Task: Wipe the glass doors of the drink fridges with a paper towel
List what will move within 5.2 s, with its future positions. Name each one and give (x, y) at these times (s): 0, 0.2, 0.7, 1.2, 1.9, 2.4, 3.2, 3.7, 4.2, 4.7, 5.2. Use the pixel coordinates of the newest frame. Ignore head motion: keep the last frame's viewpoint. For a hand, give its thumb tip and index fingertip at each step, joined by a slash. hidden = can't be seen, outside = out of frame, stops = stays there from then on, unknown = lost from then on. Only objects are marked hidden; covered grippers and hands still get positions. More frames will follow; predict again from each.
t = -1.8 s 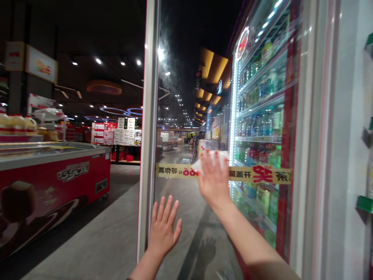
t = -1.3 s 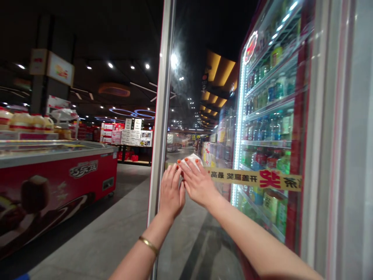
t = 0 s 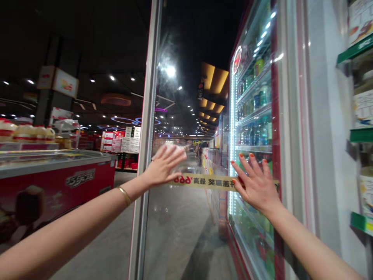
white paper towel: (174, 152) (177, 156) (201, 184) (182, 154) (202, 179) (177, 193) (192, 228) (193, 215) (186, 198) (173, 173) (190, 166)
left hand: (185, 174)/(188, 153) (191, 179)/(193, 158) (199, 182)/(206, 162) (194, 176)/(198, 159) (200, 187)/(207, 173) (187, 208)/(193, 196) (196, 237)/(203, 222) (199, 229)/(206, 211) (198, 216)/(202, 198) (195, 196)/(197, 179) (204, 189)/(208, 172)
right hand: (232, 178)/(232, 162) (232, 178)/(233, 161) (235, 189)/(236, 172) (236, 190)/(236, 173) (236, 190)/(236, 173) (236, 190)/(236, 173) (237, 197)/(236, 180) (239, 201)/(237, 184) stops

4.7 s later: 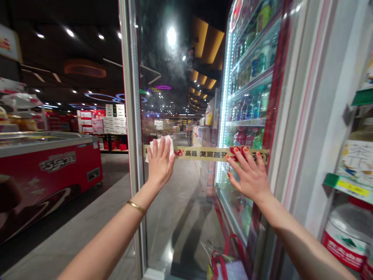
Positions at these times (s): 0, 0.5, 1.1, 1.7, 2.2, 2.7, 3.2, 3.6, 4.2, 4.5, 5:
white paper towel: (160, 149) (179, 141) (210, 184) (155, 153) (159, 169) (188, 168) (206, 184) (236, 213) (202, 196) (160, 174) (152, 172)
left hand: (185, 171)/(187, 154) (194, 163)/(199, 146) (214, 192)/(225, 177) (173, 170)/(172, 154) (176, 184)/(177, 169) (196, 183)/(202, 171) (204, 180)/(204, 166) (236, 225)/(250, 220) (205, 207)/(218, 201) (170, 187)/(168, 171) (162, 184)/(156, 168)
right hand: (228, 172)/(228, 156) (228, 171)/(228, 156) (227, 174)/(231, 155) (227, 173)/(231, 156) (227, 173)/(231, 156) (228, 172)/(231, 156) (232, 173)/(232, 157) (245, 178)/(253, 160) (243, 171)/(249, 151) (222, 170)/(227, 151) (223, 170)/(228, 152)

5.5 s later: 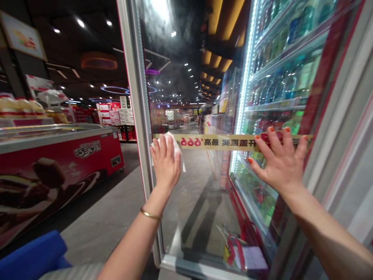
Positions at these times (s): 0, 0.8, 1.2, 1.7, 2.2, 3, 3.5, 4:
white paper towel: (169, 151) (225, 220) (192, 134) (193, 129) (175, 141) (215, 169) (243, 189) (245, 198)
left hand: (181, 162)/(173, 146) (225, 225)/(237, 218) (205, 150)/(202, 131) (209, 145)/(204, 124) (188, 156)/(178, 137) unknown
right hand: (247, 158)/(256, 136) (248, 158)/(257, 136) (250, 156)/(257, 137) (254, 155)/(257, 137) (254, 155)/(259, 138) (277, 159)/(275, 137) (305, 163)/(319, 130) (285, 141)/(277, 119)

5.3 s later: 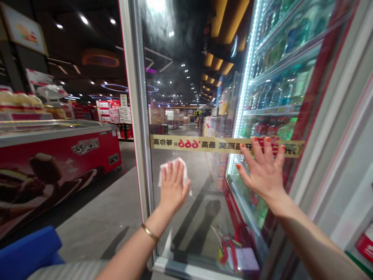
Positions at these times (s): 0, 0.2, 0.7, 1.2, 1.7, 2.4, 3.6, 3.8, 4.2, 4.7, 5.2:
white paper towel: (174, 173) (186, 224) (195, 227) (211, 229) (218, 230) (178, 179) (225, 154) (172, 142) (203, 184) (187, 199) (169, 191)
left hand: (186, 187)/(183, 171) (192, 227)/(198, 219) (202, 226)/(214, 221) (220, 230)/(232, 222) (223, 234)/(232, 223) (187, 188)/(191, 175) (228, 163)/(233, 141) (194, 153)/(188, 133) (211, 192)/(219, 179) (198, 201)/(199, 190) (183, 197)/(178, 185)

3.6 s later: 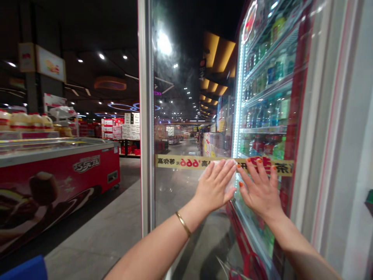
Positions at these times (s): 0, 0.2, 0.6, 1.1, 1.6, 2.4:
white paper towel: (223, 174) (175, 163) (204, 204) (189, 222) (170, 213) (222, 221)
left hand: (227, 183)/(230, 162) (194, 172)/(189, 154) (213, 214)/(220, 199) (200, 224)/(201, 211) (185, 220)/(179, 206) (226, 226)/(237, 215)

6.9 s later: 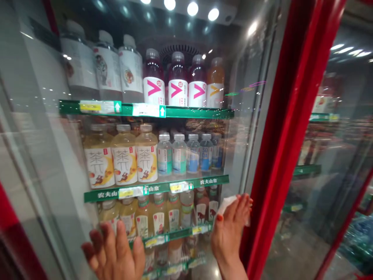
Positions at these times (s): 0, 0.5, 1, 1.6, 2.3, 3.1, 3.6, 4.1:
white paper towel: (232, 208) (211, 201) (190, 208) (196, 240) (208, 225) (174, 239) (199, 224) (184, 223)
left hand: (137, 238)/(120, 228) (109, 248)/(93, 240) (109, 248)/(93, 242) (101, 252)/(90, 246) (100, 254)/(91, 246) (116, 254)/(112, 244) unknown
right hand: (208, 218)/(223, 203) (188, 213)/(200, 194) (175, 218)/(181, 200) (180, 235)/(181, 220) (206, 216)/(220, 201) (170, 232)/(173, 220) (198, 217)/(214, 204) (186, 214)/(200, 199)

